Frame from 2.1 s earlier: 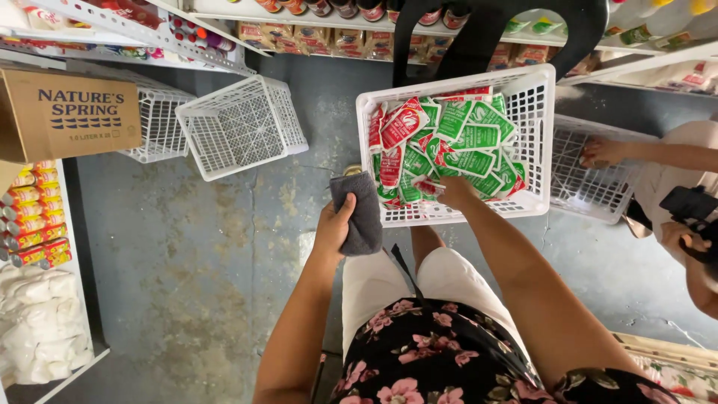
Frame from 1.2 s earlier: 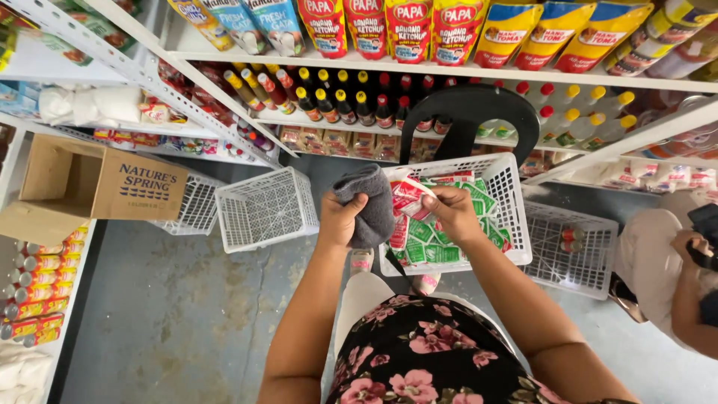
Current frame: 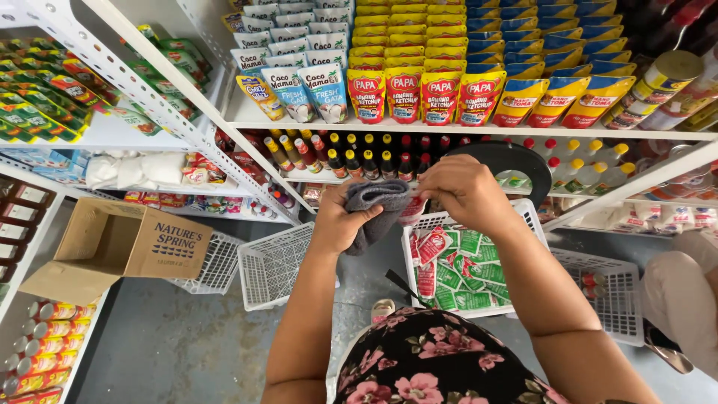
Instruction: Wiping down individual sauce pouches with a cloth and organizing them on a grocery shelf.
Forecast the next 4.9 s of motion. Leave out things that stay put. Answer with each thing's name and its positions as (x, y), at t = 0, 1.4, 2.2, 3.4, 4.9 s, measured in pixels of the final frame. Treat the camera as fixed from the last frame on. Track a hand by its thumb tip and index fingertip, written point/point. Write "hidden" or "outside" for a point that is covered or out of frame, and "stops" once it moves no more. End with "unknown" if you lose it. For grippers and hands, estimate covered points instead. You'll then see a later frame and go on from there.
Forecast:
gray cloth: (376, 210) (431, 205) (451, 192) (416, 225) (325, 199)
red soy sauce pouch: (414, 206) (439, 170) (444, 235) (445, 217) outside
left hand: (384, 208)/(380, 193) (426, 224)/(443, 199) (440, 205)/(458, 176) (410, 217)/(415, 201) (314, 189)/(317, 163)
right hand: (427, 190)/(424, 186) (461, 171)/(445, 166) (470, 176)/(426, 172) (443, 192)/(433, 196) outside

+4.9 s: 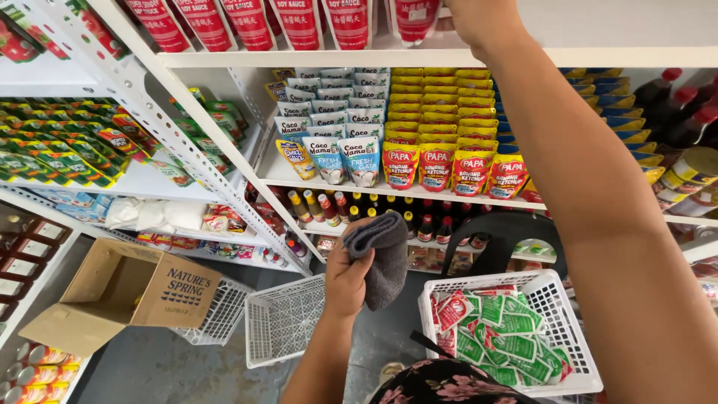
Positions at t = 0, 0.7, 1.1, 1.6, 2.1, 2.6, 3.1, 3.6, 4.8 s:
gray cloth: (383, 256) (376, 264) (373, 259) (413, 282) (462, 327) (453, 334) (451, 328) (448, 312) (687, 297)
red soy sauce pouch: (414, 16) (403, 11) outside stops
red soy sauce pouch: (452, 310) (452, 310) (452, 310) (452, 310) (452, 310) (452, 310) (459, 301) (502, 302) (681, 315)
left hand: (373, 246)/(376, 222) (369, 251)/(373, 227) (363, 253)/(368, 233) (406, 269)/(411, 261) (456, 317)/(450, 312) (450, 342)/(442, 329) (449, 342)/(443, 325) (447, 318)/(436, 302) (640, 306)/(673, 281)
right hand: outside (404, 18)/(418, 8) (439, 22)/(472, 1) (535, 248)/(524, 268) (540, 322)/(542, 342) (475, 325)/(473, 329) (468, 302)/(467, 307) (516, 290)/(506, 295) (648, 242)/(639, 264)

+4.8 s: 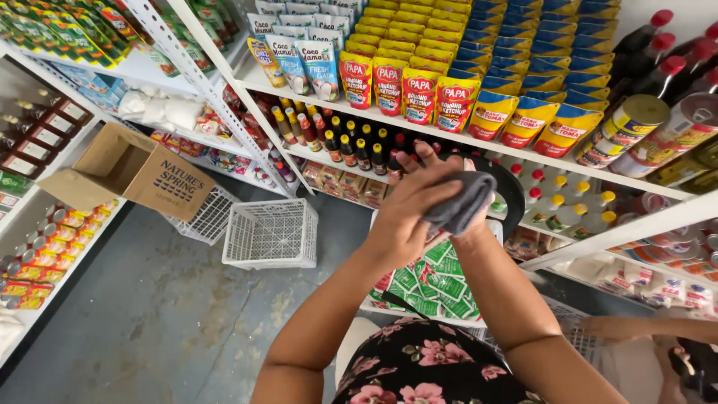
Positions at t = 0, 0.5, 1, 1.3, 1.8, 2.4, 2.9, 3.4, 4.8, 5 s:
gray cloth: (460, 202) (432, 221) (382, 97) outside outside outside outside outside outside (360, 79)
red soy sauce pouch: (458, 220) (476, 160) (414, 89) outside outside outside outside outside hidden hidden
left hand: (428, 207)/(446, 182) (415, 234)/(432, 215) (375, 78)/(390, 55) outside outside outside outside outside outside (374, 77)/(356, 47)
right hand: (478, 163)/(462, 181) (510, 108)/(481, 119) (433, 66)/(419, 65) outside outside outside outside outside outside (447, 61)/(459, 50)

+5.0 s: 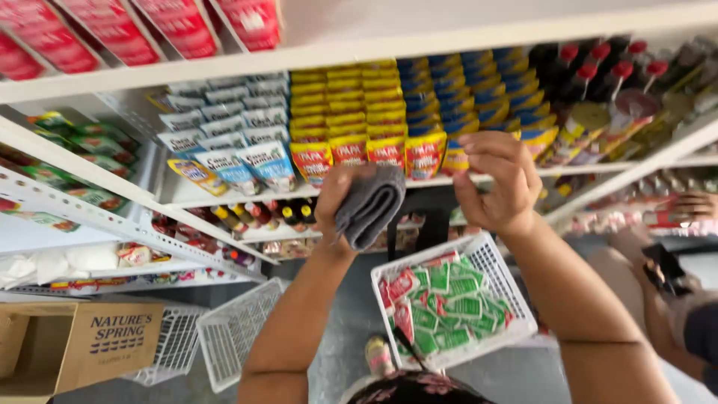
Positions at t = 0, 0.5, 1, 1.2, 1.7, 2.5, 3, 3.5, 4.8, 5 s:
gray cloth: (371, 206) (386, 297) (382, 346) (389, 356) (387, 350) (397, 279) (347, 288) (416, 290) (362, 230) (364, 204)
red soy sauce pouch: (403, 320) (403, 320) (403, 320) (403, 320) (380, 292) (416, 262) (434, 299) (449, 274) (398, 237) (402, 215)
left hand: (383, 197)/(356, 177) (383, 290)/(375, 286) (378, 341)/(365, 339) (384, 351)/(374, 350) (381, 345)/(375, 342) (417, 293)/(421, 273) (340, 291)/(341, 273) (423, 314)/(445, 295) (354, 216)/(367, 193) (354, 190)/(366, 165)
right hand: (459, 163)/(476, 156) (455, 261)/(457, 260) (405, 327)/(406, 328) (378, 324)/(390, 334) (390, 311)/(393, 299) (430, 252)/(398, 259) (431, 219)/(410, 249) (419, 224)/(397, 215) (393, 224)/(385, 208) (388, 213)/(383, 200)

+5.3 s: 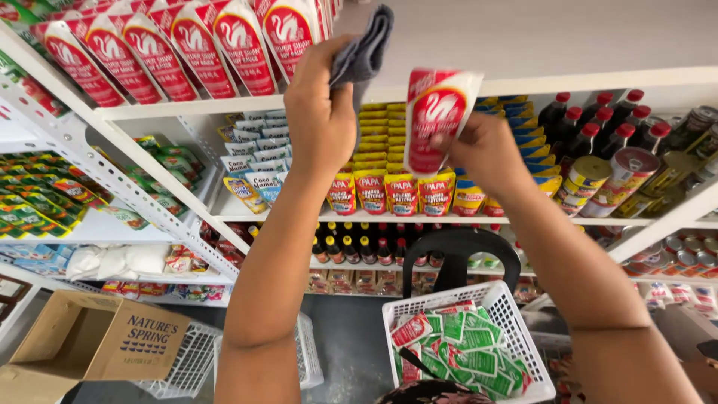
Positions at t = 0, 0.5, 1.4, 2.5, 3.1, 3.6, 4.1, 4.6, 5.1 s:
gray cloth: (362, 56) (381, 53) (395, 54) (397, 51) (406, 100) (386, 315) (384, 357) (385, 354) (365, 337)
red soy sauce pouch: (438, 121) outside outside outside stops
red soy sauce pouch: (411, 330) (411, 330) (411, 330) (411, 330) (411, 330) (411, 330) (411, 330) (391, 336) (401, 296)
left hand: (346, 79)/(349, 44) (379, 57)/(396, 37) (390, 59)/(409, 49) (391, 54)/(411, 46) (395, 115)/(401, 86) (383, 321)/(379, 308) (384, 364)/(378, 354) (383, 364)/(377, 351) (362, 338)/(355, 332)
right hand: (434, 140)/(430, 133) outside outside outside (439, 105)/(446, 82) (447, 320)/(448, 315) (419, 365)/(418, 367) (416, 359)/(417, 366) (425, 303)/(419, 305)

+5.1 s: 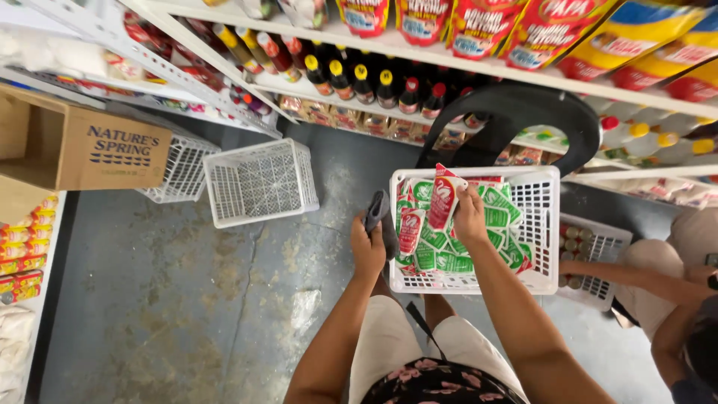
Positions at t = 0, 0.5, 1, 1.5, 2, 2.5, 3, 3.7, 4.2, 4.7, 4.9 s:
gray cloth: (379, 219) (391, 205) (357, 204) (390, 246) (355, 168) (408, 148) hidden hidden hidden hidden hidden
red soy sauce pouch: (443, 201) (412, 183) (431, 282) (446, 193) (422, 173) (533, 69) hidden hidden hidden hidden hidden
left hand: (376, 220)/(368, 210) (398, 223)/(421, 202) (345, 205)/(341, 172) (362, 249)/(392, 238) (337, 148)/(347, 100) (369, 102)/(425, 8) unknown
right hand: (462, 186)/(453, 186) (440, 149)/(413, 146) (439, 143)/(438, 178) (504, 62)/(457, 73) (472, 31)/(431, 56) (479, 76)/(463, 30) unknown

